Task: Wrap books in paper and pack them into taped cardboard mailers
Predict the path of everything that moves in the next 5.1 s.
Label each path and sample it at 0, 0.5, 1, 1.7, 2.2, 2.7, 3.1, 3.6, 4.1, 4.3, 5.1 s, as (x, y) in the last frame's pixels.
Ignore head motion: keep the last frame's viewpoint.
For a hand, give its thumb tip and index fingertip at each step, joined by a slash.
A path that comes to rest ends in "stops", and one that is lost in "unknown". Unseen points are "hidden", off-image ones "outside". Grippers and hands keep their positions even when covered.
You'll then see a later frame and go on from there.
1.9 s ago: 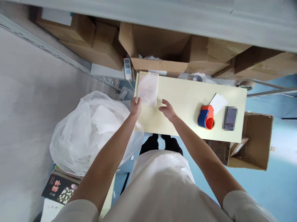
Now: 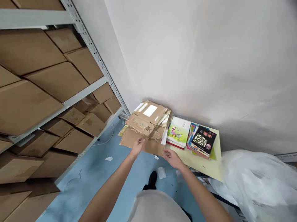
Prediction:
small cardboard mailer box with white labels: (148, 117) (144, 116) (144, 121) (183, 157) outside hidden hidden hidden hidden hidden hidden
left hand: (146, 140)/(144, 138) (138, 127)/(139, 128) (132, 127)/(131, 128) (161, 135)/(159, 133) outside outside outside outside unknown
right hand: (164, 157)/(163, 151) (148, 129)/(152, 128) (144, 140)/(148, 138) (224, 184)/(228, 175) unknown

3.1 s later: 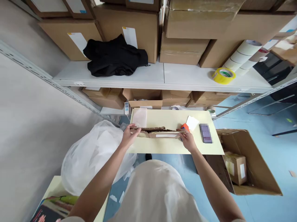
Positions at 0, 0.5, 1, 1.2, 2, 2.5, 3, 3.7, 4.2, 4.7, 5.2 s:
small cardboard mailer box with white labels: (159, 133) (159, 132) (161, 134) (161, 135) (164, 133) (162, 131) (162, 134) (163, 137) stops
left hand: (140, 130)/(135, 126) (144, 132)/(143, 124) unknown
right hand: (179, 134)/(177, 131) (175, 138)/(176, 132) (177, 142)/(176, 134) (178, 143)/(177, 135) (177, 143)/(175, 134) (176, 136)/(178, 126) (175, 136)/(172, 122) (176, 138)/(172, 130) (176, 137)/(173, 129) (177, 137)/(175, 130) unknown

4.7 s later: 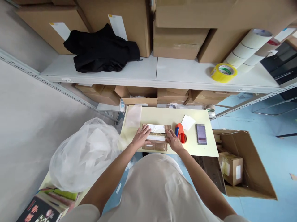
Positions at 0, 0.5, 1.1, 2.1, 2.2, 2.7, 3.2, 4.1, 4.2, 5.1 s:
orange and blue tape dispenser: (181, 133) (173, 134) (162, 134) (167, 134) (167, 134) (166, 134) (169, 133) (168, 135) (168, 135) (177, 136)
left hand: (150, 142)/(153, 131) (150, 144)/(152, 133) (150, 145)/(152, 134) (157, 129)/(157, 131) (156, 130)/(156, 132) (154, 128)/(155, 131) (135, 129)/(137, 133) (143, 132)/(143, 133) (142, 132)/(144, 134) (151, 145)/(156, 128)

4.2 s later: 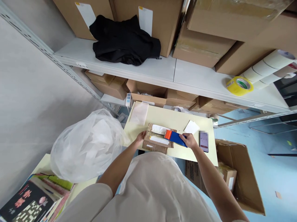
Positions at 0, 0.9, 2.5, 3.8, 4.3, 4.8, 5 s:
small cardboard mailer box with white labels: (158, 138) (161, 139) (154, 135) (162, 132) stops
orange and blue tape dispenser: (175, 138) (183, 141) (185, 143) stops
left hand: (147, 131)/(148, 133) (155, 145)/(162, 129) (169, 149)/(171, 141) (150, 127)/(151, 126) (141, 127)/(146, 129) (157, 131)/(154, 129) (158, 131)/(151, 131)
right hand: (179, 135)/(186, 141) (187, 138)/(193, 144) (175, 137)/(177, 139) (178, 132)/(175, 130) (173, 144)/(174, 136) (173, 137)/(174, 136) (170, 136)/(175, 136)

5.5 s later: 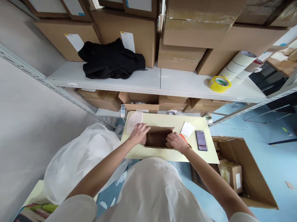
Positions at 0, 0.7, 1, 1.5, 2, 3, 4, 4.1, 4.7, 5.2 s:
book wrapped in white paper: (135, 121) (135, 121) (135, 121) (134, 121) (134, 122) (161, 123) (162, 133) (161, 133) (157, 132) (157, 132)
left hand: (145, 135)/(150, 130) (150, 150)/(146, 134) (149, 143)/(145, 130) (134, 129)/(128, 126) (132, 127)/(130, 127) (147, 128)/(150, 123) (151, 133)/(153, 129) (150, 133)/(152, 129) (148, 139)/(143, 128) (148, 152)/(149, 131)
right hand: (171, 141)/(166, 139) (167, 151)/(172, 134) (166, 146)/(173, 130) (167, 147)/(173, 130) (167, 146)/(173, 131) (164, 146)/(171, 129) (165, 145)/(172, 130) (165, 145)/(172, 129) (166, 143)/(174, 129) (169, 146)/(169, 133)

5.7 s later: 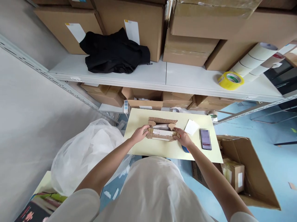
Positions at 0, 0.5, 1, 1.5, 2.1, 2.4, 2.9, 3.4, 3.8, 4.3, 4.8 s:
small cardboard mailer box with white labels: (162, 129) (161, 130) (164, 132) (164, 131) (164, 133) (162, 137) stops
orange and blue tape dispenser: (185, 145) (185, 145) (185, 145) (187, 142) (188, 125) (168, 133) (171, 133) (173, 133) (174, 133) (177, 135) (176, 135)
left hand: (148, 132)/(150, 126) (147, 131)/(150, 122) (156, 139)/(155, 130) (158, 139)/(158, 130) (158, 141)/(158, 132) (157, 142)/(158, 134) (160, 128)/(161, 130) (162, 128)/(162, 130) (163, 128)/(164, 130) (145, 128)/(145, 130) (148, 131)/(147, 127)
right hand: (174, 137)/(173, 128) (174, 135)/(171, 128) (175, 136)/(174, 129) (184, 149)/(187, 147) (190, 130)/(192, 134) (172, 128)/(180, 132) (175, 129)/(182, 134) (178, 128)/(184, 134) (180, 129)/(186, 134) (181, 132)/(187, 137) (181, 132)/(187, 137)

